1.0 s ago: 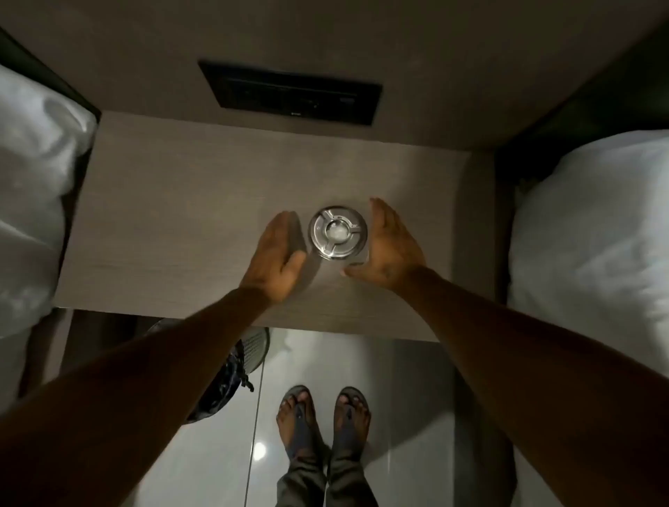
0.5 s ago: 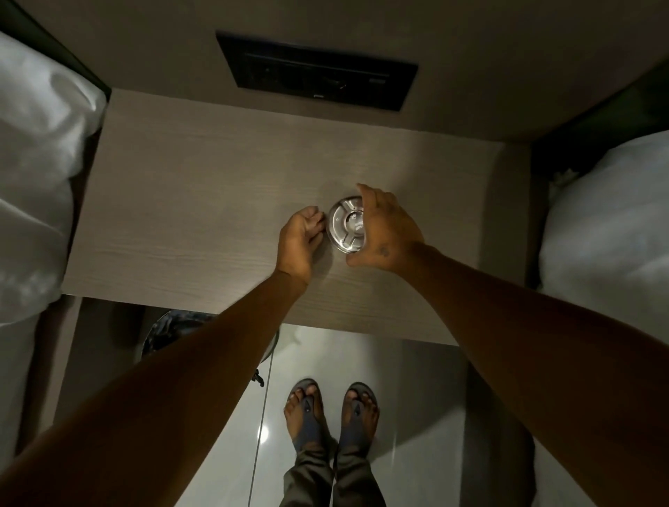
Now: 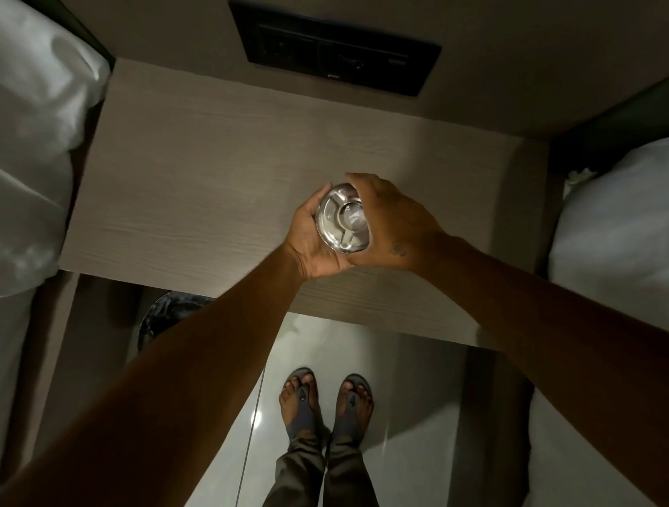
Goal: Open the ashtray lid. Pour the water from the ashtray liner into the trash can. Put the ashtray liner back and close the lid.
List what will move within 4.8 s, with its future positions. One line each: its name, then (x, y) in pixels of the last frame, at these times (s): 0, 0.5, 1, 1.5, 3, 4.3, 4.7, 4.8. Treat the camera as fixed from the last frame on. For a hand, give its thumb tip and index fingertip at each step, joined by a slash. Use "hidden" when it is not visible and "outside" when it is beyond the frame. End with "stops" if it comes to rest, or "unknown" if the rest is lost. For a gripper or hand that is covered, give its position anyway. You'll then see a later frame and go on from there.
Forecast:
round notched metal ashtray lid: (349, 217) (362, 196) (358, 215) (356, 216) (356, 216) (371, 209) (336, 215) (337, 215)
round metal ashtray bowl: (346, 220) (324, 217) (293, 204) (239, 245) (226, 320) (299, 224) (334, 217) (334, 217)
left hand: (338, 187)/(375, 208) (309, 185)/(353, 203) (273, 178)/(324, 193) (200, 229)/(260, 220) (239, 310)/(222, 308) (275, 193)/(332, 210) (327, 188)/(361, 191) (330, 188)/(363, 188)
right hand: (344, 260)/(349, 175) (355, 247)/(370, 157) (346, 255)/(360, 186) (350, 258)/(400, 207) (360, 253)/(408, 207) (354, 245)/(372, 182) (333, 257)/(326, 182) (336, 254)/(326, 185)

